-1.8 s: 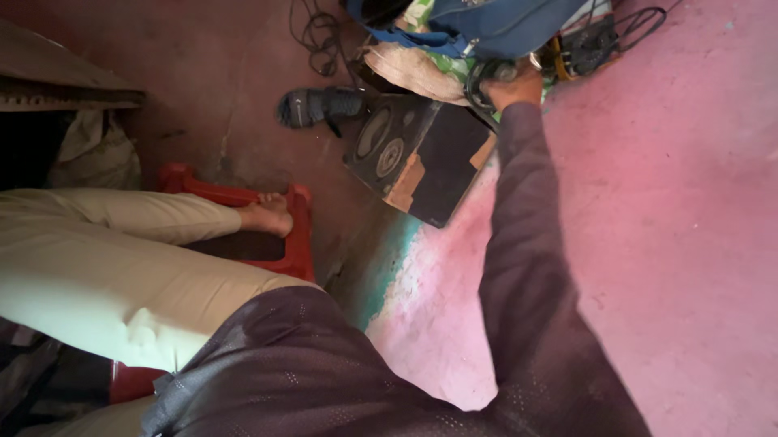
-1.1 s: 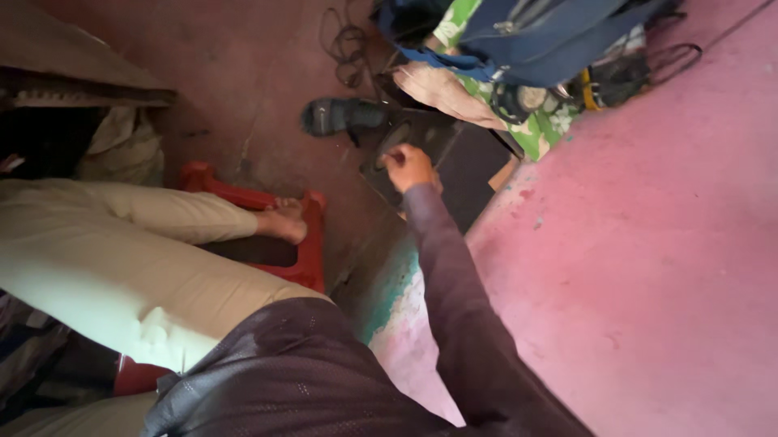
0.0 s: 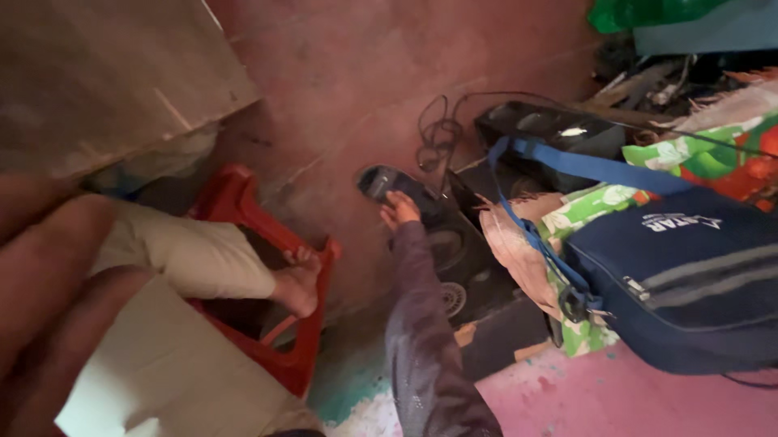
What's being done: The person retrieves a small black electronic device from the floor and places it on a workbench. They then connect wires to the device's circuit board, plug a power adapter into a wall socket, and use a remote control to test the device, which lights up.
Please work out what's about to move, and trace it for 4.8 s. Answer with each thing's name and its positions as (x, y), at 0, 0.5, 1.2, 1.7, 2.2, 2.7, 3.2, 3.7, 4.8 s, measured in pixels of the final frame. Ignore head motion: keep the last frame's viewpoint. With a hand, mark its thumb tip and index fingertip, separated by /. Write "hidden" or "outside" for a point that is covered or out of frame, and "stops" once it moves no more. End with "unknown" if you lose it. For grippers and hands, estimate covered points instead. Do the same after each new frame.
black sandal: (396, 189) (376, 193) (293, 128) stops
black speaker box with brown patches: (483, 297) (483, 297) (483, 297) (462, 299) (433, 327) (413, 301) (379, 274) (347, 247) (341, 244)
twisted red and yellow speaker wire: hidden hidden hidden hidden hidden (478, 294) (478, 294) (478, 294) (377, 170)
left hand: (98, 301)/(94, 241) (139, 316)/(137, 276) (152, 254)/(138, 202) unknown
right hand: (383, 174)/(390, 168) (363, 169)/(360, 165) (448, 286)/(463, 277) (534, 316)/(537, 356) (467, 342)/(505, 384) (444, 331)/(460, 337) (394, 275)/(402, 279) (334, 230)/(345, 238) (353, 176)/(371, 148)

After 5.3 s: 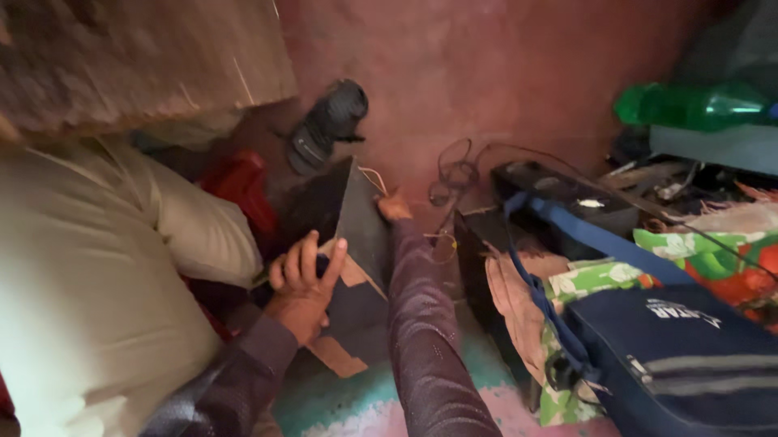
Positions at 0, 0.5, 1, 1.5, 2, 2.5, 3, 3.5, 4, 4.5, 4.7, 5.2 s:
black speaker box with brown patches: (334, 261) (342, 272) (333, 283) outside stops
twisted red and yellow speaker wire: (384, 194) (430, 230) (441, 406) (474, 354) hidden hidden hidden hidden hidden hidden hidden hidden
left hand: (321, 300)/(341, 239) (334, 307)/(351, 233) (321, 290)/(354, 234) outside unknown
right hand: (360, 185)/(382, 180) (434, 266)/(451, 272) outside/(498, 371) (678, 336)/(637, 241) unknown

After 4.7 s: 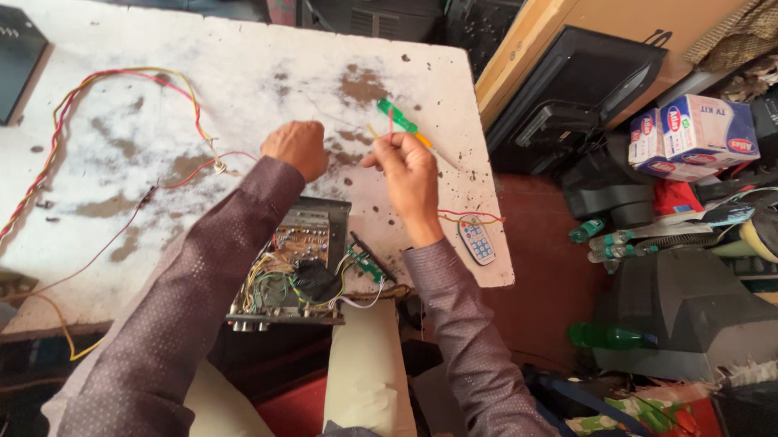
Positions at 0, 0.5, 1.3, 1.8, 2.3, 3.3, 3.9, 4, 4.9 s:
twisted red and yellow speaker wire: (459, 215) (454, 217) (432, 212) (363, 188) (378, 206) (386, 211) (447, 209) (446, 214) (433, 203)
thin gray amplifier output lead: (319, 155) (327, 140) (324, 145) (326, 150) (337, 144) (346, 153) (330, 139) (334, 143) (335, 149)
left hand: (307, 151)/(309, 153) (328, 138)/(330, 138) (330, 134)/(331, 134) (337, 139)/(338, 140) (345, 148)/(343, 152) (345, 154)/(341, 153) (333, 145)/(338, 140) (332, 152)/(339, 148) (335, 148)/(335, 149)
right hand: (379, 140)/(376, 147) (361, 161)/(361, 161) (340, 148)/(341, 152) (363, 137)/(357, 127) (353, 140)/(355, 157) (362, 145)/(374, 155) (381, 151)/(374, 155) (369, 161)/(365, 159) (342, 158)/(349, 167)

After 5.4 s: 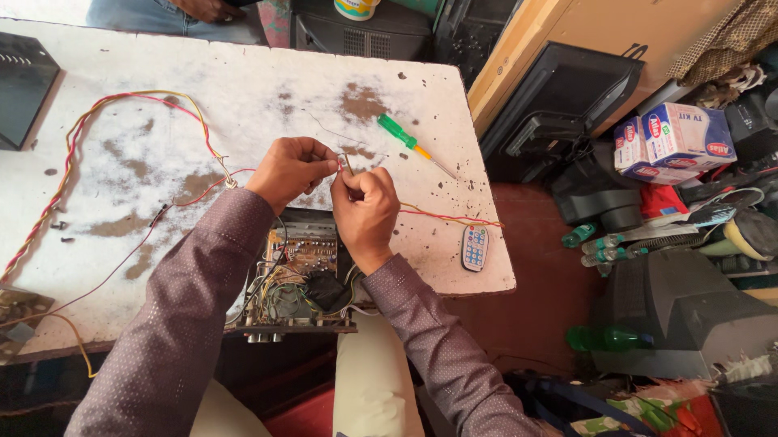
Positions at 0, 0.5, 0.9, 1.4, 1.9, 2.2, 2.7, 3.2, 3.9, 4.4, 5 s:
twisted red and yellow speaker wire: (428, 214) (428, 216) (428, 214) (469, 217) (467, 208) (453, 207) (362, 171) (450, 208) (438, 212) (432, 203) (431, 203)
thin gray amplifier output lead: (337, 165) (338, 167) (335, 166) (348, 159) (347, 160) (338, 157) (350, 157) (338, 155) (337, 168) (322, 171) (322, 173)
left hand: (335, 166)/(334, 165) (335, 166)/(336, 168) (332, 162)/(333, 163) (361, 166)/(356, 162) (348, 158)/(347, 149) (351, 157)/(349, 147) (348, 159)/(349, 153) (352, 158)/(348, 150) (341, 172)/(337, 156) (330, 145)/(325, 145) (328, 148)/(325, 153)
right hand: (338, 174)/(348, 185) (338, 176)/(347, 187) (331, 179)/(336, 177) (358, 169)/(359, 170) (367, 145)/(362, 163) (351, 164)/(350, 154) (366, 149)/(366, 162) (344, 157)/(347, 148) (356, 166)/(358, 178) (342, 179)/(345, 177) (501, 235)/(498, 225)

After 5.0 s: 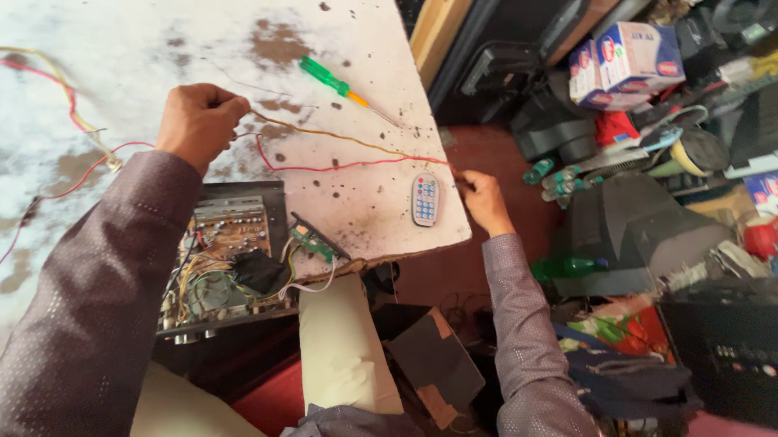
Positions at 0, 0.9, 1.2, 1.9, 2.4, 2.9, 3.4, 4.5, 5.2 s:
twisted red and yellow speaker wire: (377, 154) (346, 115) stops
thin gray amplifier output lead: (241, 134) (218, 139) (210, 140) stops
left hand: (246, 102)/(243, 109) (245, 106)/(213, 72) (514, 356)/(538, 325) (452, 261)/(491, 318) (236, 336)/(253, 332) (210, 322)/(234, 311) (225, 315)/(222, 316) (225, 316)/(226, 320) (213, 314)/(230, 327)
right hand: (456, 179)/(452, 169) (510, 134)/(500, 124) (528, 269)/(494, 244) (495, 344)/(478, 301) (479, 282)/(472, 284) (443, 276)/(440, 278) (438, 271)/(435, 272) stops

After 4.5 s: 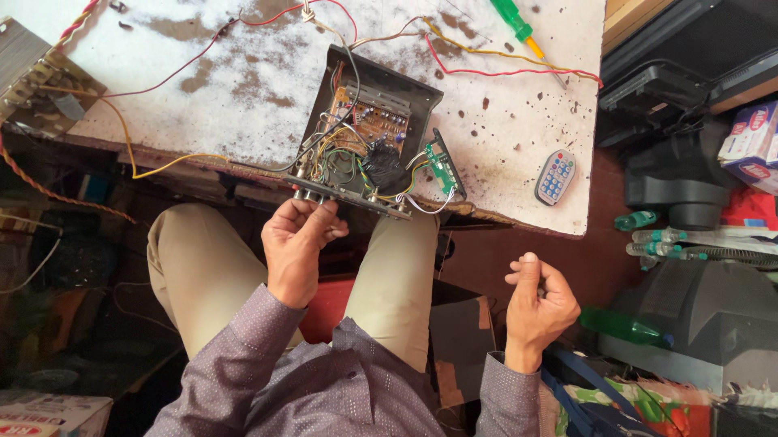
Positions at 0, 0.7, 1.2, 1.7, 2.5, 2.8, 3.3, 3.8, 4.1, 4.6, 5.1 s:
left hand: (326, 206)/(324, 210) (314, 201)/(325, 218) (313, 199)/(329, 216) (319, 200)/(328, 211) (292, 192)/(309, 222) (294, 192)/(304, 208) (303, 193)/(300, 201) (305, 197)/(302, 202) (327, 210)/(325, 210) (317, 202)/(336, 214) (321, 208)/(329, 211)
right hand: (531, 256)/(526, 257) (529, 255)/(524, 255) (525, 251)/(522, 253) (525, 247)/(521, 249) (523, 248)/(519, 250) (521, 247)/(518, 249) (523, 247)/(519, 250) (521, 247)/(517, 249) stops

